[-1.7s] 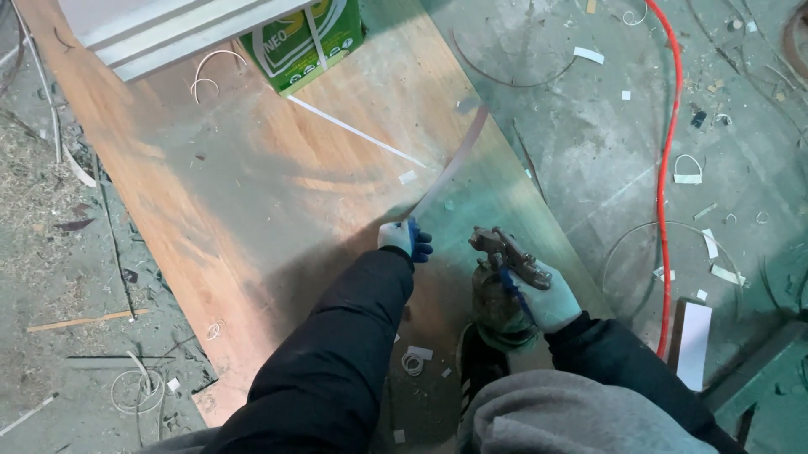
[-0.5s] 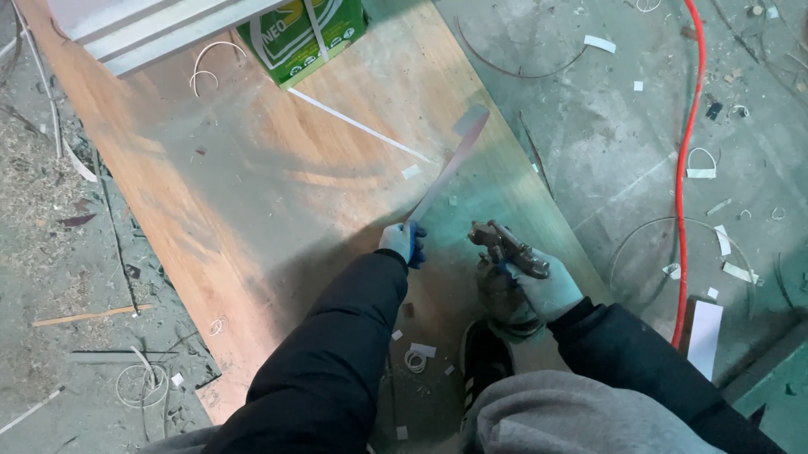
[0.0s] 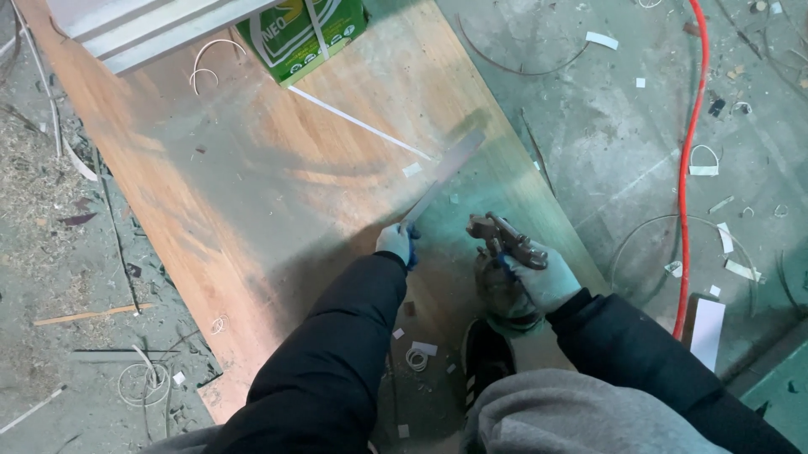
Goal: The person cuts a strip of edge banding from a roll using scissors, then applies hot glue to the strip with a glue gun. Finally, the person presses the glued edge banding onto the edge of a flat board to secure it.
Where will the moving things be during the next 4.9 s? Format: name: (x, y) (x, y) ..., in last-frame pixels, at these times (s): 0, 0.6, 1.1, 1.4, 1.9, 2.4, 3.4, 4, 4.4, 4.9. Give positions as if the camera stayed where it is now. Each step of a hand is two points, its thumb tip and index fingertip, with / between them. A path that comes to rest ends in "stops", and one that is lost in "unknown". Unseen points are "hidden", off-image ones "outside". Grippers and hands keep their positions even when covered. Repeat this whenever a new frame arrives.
taupe edge banding strip: (441, 182) (442, 184) (444, 180) (452, 172) (457, 165) (461, 165) (448, 174) (458, 164) (454, 168) (436, 182)
metal glue spray gun with canister: (504, 267) (513, 264) (518, 261) (504, 273) (503, 268) (515, 260) (521, 253) (524, 241) (523, 244) (506, 255)
left hand: (406, 224)/(418, 239) (403, 226)/(417, 237) (403, 225)/(418, 237) (405, 223)/(417, 237) (399, 223)/(414, 237) (392, 228)/(406, 239) (387, 231)/(390, 241) (385, 225)/(387, 236) (379, 228)/(377, 239) (372, 229)/(371, 240)
right hand: (479, 266)/(486, 240) (485, 253)/(496, 227) (517, 272)/(514, 235) (491, 287)/(495, 240) (476, 258)/(489, 228) (497, 254)/(505, 225) (490, 236)/(500, 210) (485, 231)/(496, 199) (493, 224)/(506, 199) (492, 242)/(501, 225)

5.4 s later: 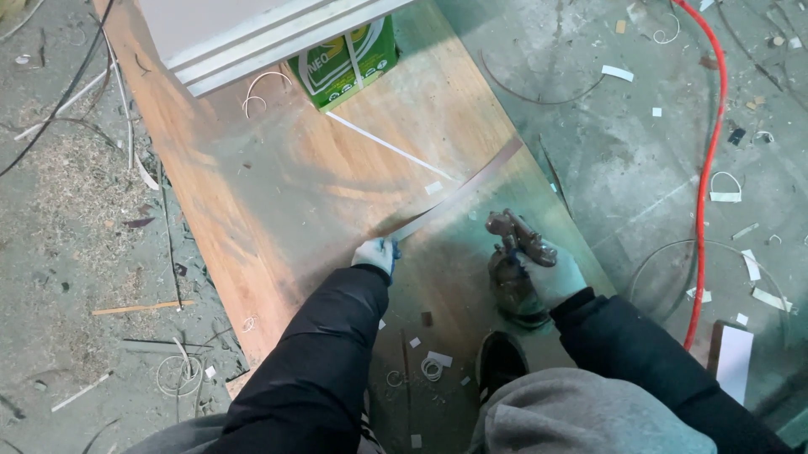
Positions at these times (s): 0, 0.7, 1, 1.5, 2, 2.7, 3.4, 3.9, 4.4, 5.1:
taupe edge banding strip: (460, 195) (463, 196) (458, 198) (455, 195) (451, 195) (447, 196) (439, 204) (450, 205) (352, 241) (351, 256)
metal glue spray gun with canister: (520, 265) (546, 249) (551, 250) (559, 245) (585, 230) (571, 233) (494, 283) (489, 286) (456, 295) (441, 299)
left hand: (392, 240)/(391, 252) (384, 241)/(382, 253) (376, 242)/(373, 253) (370, 241)/(366, 254) (368, 240)/(365, 252) (361, 240)/(357, 253) (362, 250)/(359, 252) (356, 264)/(345, 269) (358, 264)/(348, 265) (357, 267)/(348, 256)
right hand: (496, 240)/(505, 220) (542, 221)/(551, 228) (544, 226)/(553, 225) (550, 228)/(562, 229) (582, 207)/(594, 212) (562, 205)/(578, 205) (479, 267)/(486, 251) (457, 264)/(467, 238) (442, 296)/(446, 272) (435, 300)/(437, 278)

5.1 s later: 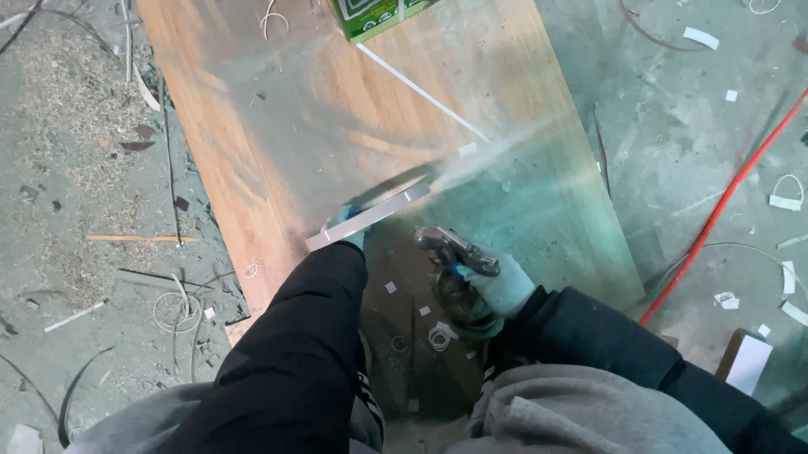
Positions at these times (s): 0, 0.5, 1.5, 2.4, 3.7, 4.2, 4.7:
taupe edge banding strip: (369, 217) (376, 199) (480, 141) (316, 131) (527, 44) (486, 21) (437, 58)
metal glue spray gun with canister: (460, 275) (604, 221) (630, 216) hidden (590, 196) stops
left hand: (368, 225)/(360, 212) (370, 211)/(368, 209) (441, 136)/(441, 131) (344, 116)/(344, 106) (276, 58)/(277, 43) (174, 58)/(167, 33) (136, 44)/outside
right hand: (453, 276)/(458, 252) (624, 222)/(641, 195) (635, 258)/(662, 216) (284, 24)/outside outside outside outside

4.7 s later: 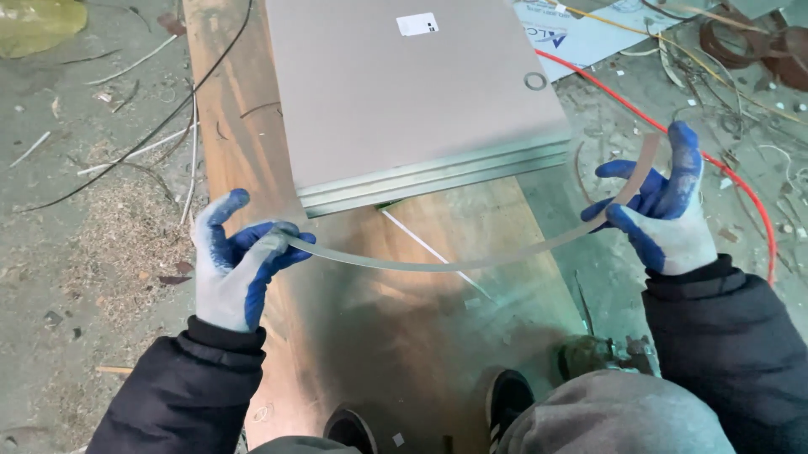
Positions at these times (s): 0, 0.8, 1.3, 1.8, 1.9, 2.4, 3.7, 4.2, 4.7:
taupe edge banding strip: (486, 264) (449, 241) (473, 174) (471, 148) (472, 148) (474, 147) (491, 114) (474, 126) (475, 132)
left hand: (276, 238)/(249, 203) (248, 227)/(227, 205) (282, 195)/(262, 181) (283, 182)/(275, 174) (284, 181)/(276, 174) (285, 182)/(276, 174) (281, 176)/(265, 162) (284, 181)/(272, 168) (286, 184)/(275, 173)
right hand: (613, 216)/(674, 128) (604, 193)/(616, 151) (625, 148)/(643, 125) (633, 122)/(633, 126) (639, 125)/(635, 128) (639, 123)/(622, 135) (631, 100)/(664, 88) (614, 113)/(644, 99) (613, 108)/(642, 100)

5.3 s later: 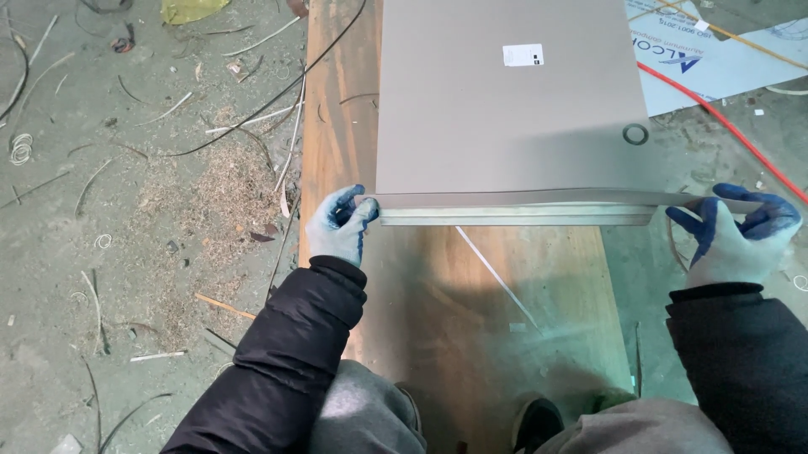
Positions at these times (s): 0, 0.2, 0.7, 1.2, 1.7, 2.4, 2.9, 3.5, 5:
left hand: (368, 202)/(361, 189) (368, 202)/(360, 189) (368, 203)/(360, 191) (366, 204)/(359, 191) (368, 203)/(360, 191) (368, 204)/(361, 193) (368, 204)/(360, 192) (372, 202)/(363, 181) (383, 207)/(378, 195)
right hand: (710, 203)/(747, 201) (710, 204)/(746, 203) (712, 204)/(748, 202) (726, 199)/(757, 197) (726, 204)/(756, 198) (728, 206)/(766, 201) (728, 204)/(763, 203) stops

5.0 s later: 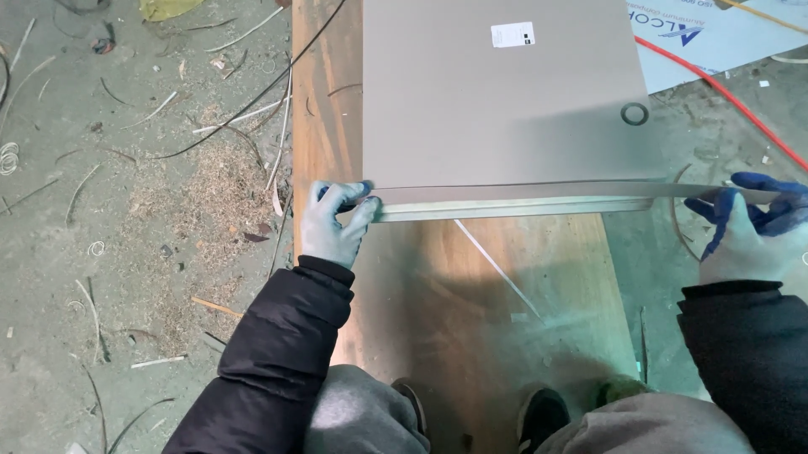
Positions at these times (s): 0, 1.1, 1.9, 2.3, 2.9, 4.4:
left hand: (372, 201)/(367, 190) (375, 201)/(368, 185) (408, 199)/(389, 193) (402, 198)/(384, 194) (403, 196)/(412, 189) (457, 197)/(443, 194)

